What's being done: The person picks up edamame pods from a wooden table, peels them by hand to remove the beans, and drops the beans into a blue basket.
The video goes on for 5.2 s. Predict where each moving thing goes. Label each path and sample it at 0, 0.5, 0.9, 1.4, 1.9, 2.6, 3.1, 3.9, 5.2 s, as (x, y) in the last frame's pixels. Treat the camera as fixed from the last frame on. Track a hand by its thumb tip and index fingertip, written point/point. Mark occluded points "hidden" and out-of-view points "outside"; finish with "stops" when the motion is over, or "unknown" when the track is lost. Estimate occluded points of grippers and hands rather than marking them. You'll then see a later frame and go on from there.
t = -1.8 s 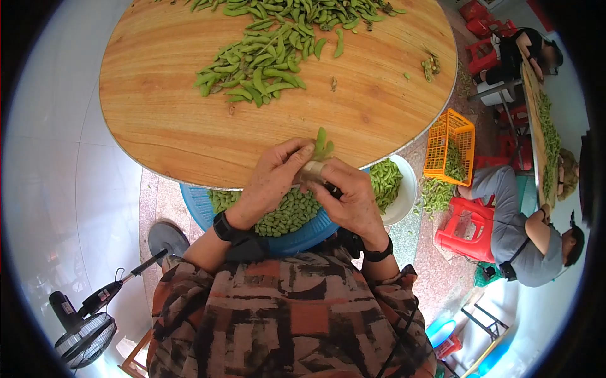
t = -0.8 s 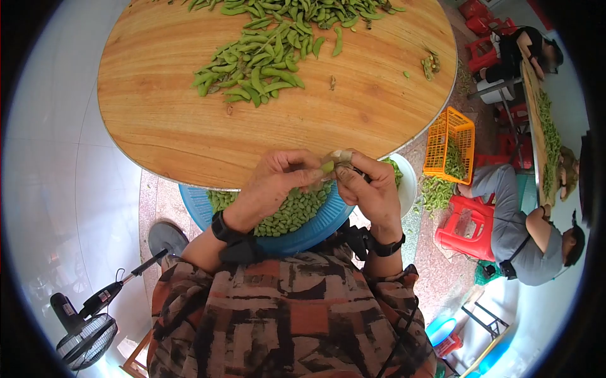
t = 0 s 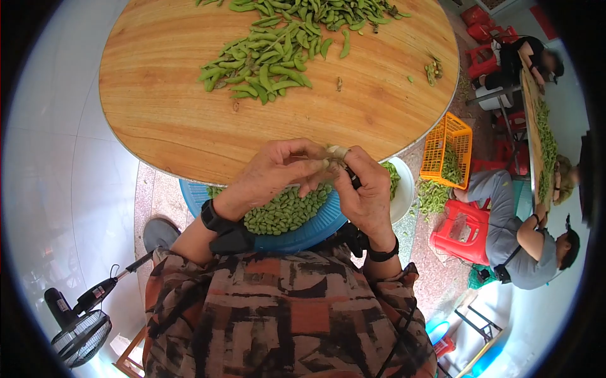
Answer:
edamame sprig with pods: (329, 163) (323, 162) (338, 174) (339, 172) (323, 154) (326, 156) (332, 159) (319, 139) (360, 163)
small black peeling tool: (352, 177) (355, 178) (371, 170) (366, 174) (399, 159) (355, 181) (356, 180) (357, 174) (416, 187)
left hand: (320, 166)/(326, 166) (317, 171)/(328, 150) (326, 195)/(332, 180) (329, 192)/(337, 192) (314, 172)/(315, 164) (320, 175)/(317, 174) (324, 174)/(323, 180) (315, 157)/(323, 156) (322, 213)/(328, 210)
right hand: (337, 168)/(332, 153) (337, 168)/(331, 153) (355, 165)/(342, 157) (359, 156)/(345, 146) (383, 146)/(378, 130) (336, 176)/(326, 178) (337, 175)/(327, 169) (332, 171)/(338, 149) (394, 188)/(402, 159)

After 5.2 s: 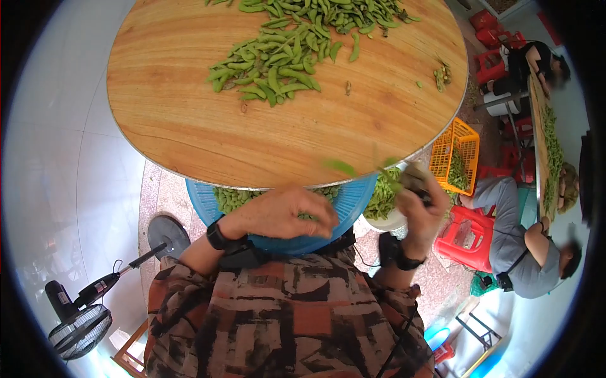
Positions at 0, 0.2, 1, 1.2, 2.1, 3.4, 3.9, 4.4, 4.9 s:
edamame sprig with pods: (367, 168) (423, 196) hidden hidden hidden hidden hidden hidden hidden
small black peeling tool: (422, 195) (455, 208) (361, 159) (361, 161) (362, 169) (381, 169) (375, 173) (421, 174) (355, 187)
green edamame pod: hidden hidden (337, 139) (339, 143) (338, 156) (340, 161) (338, 168) (391, 152) hidden
small edamame pod: hidden hidden hidden hidden hidden (311, 151) (310, 157) (318, 157) (327, 158)
left hand: (328, 218)/(333, 215) (291, 136)/(294, 124) (321, 147)/(320, 147) (324, 147)/(324, 143) (325, 152)/(331, 147) (323, 154)/(337, 144) (326, 161)/(334, 153) (312, 147)/(327, 151) (322, 141)/(342, 139)
right hand: (400, 195)/(409, 166) (440, 207)/(445, 190) (343, 153)/(333, 155) (345, 153)/(334, 155) (345, 164)/(344, 162) (367, 155)/(369, 140) (352, 170)/(351, 150) (405, 164)/(411, 146) (338, 178)/(349, 152)

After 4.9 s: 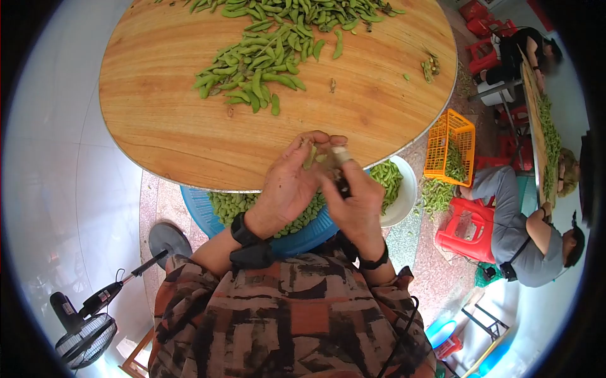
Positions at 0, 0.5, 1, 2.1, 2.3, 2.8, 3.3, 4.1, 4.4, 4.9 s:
small black peeling tool: (342, 184) (342, 183) (339, 193) (433, 170) (440, 158) (403, 118) (335, 138) (329, 138) (323, 148) (312, 156)
small edamame pod: (312, 157) (324, 173) (315, 182) hidden hidden hidden hidden hidden hidden hidden
green edamame pod: (275, 104) (275, 104) (275, 104) (275, 104) (275, 104) (285, 107) (297, 111) (300, 129) (298, 135) (296, 139)
left hand: (306, 141)/(325, 137) (324, 167)/(328, 161) (312, 187)/(313, 176) (366, 164)/(369, 116) (422, 119)/(414, 96) (309, 131)/(310, 117) (286, 123)/(288, 116) (287, 129)/(286, 123) (297, 143)/(294, 132) (284, 144)/(291, 119)
right hand: (325, 177)/(334, 149) (326, 181)/(336, 141) (327, 189)/(332, 144) (420, 156)/(418, 143) (428, 143)/(427, 129) (394, 110)/(399, 96) (320, 133)/(311, 125) (311, 139)/(301, 140) (307, 149)/(300, 151) (301, 147)/(299, 142)

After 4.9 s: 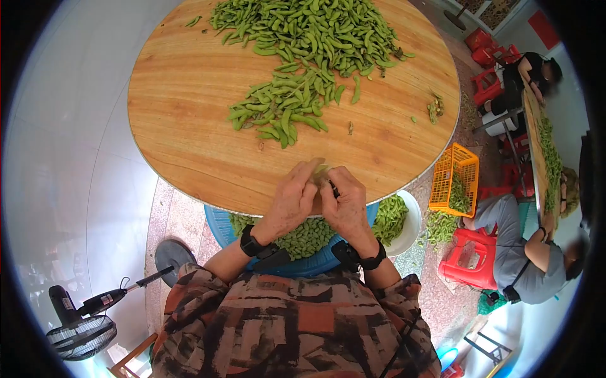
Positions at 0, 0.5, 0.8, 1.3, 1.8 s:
small black peeling tool: (333, 189) (424, 214) (424, 210) (352, 181) (357, 183)
green edamame pod: (321, 175) (417, 202) (418, 193) hidden hidden
green edamame pod pair: hidden hidden (289, 137) (331, 168) (322, 167)
left hand: (310, 178)/(317, 157) (287, 186)/(305, 170) (274, 134)/(291, 119) (319, 180)/(319, 175) (315, 177)/(315, 175)
right hand: (325, 181)/(324, 177) (421, 211)/(420, 205) (421, 206)/(419, 197) (340, 178)/(329, 180) (352, 170)/(350, 162)

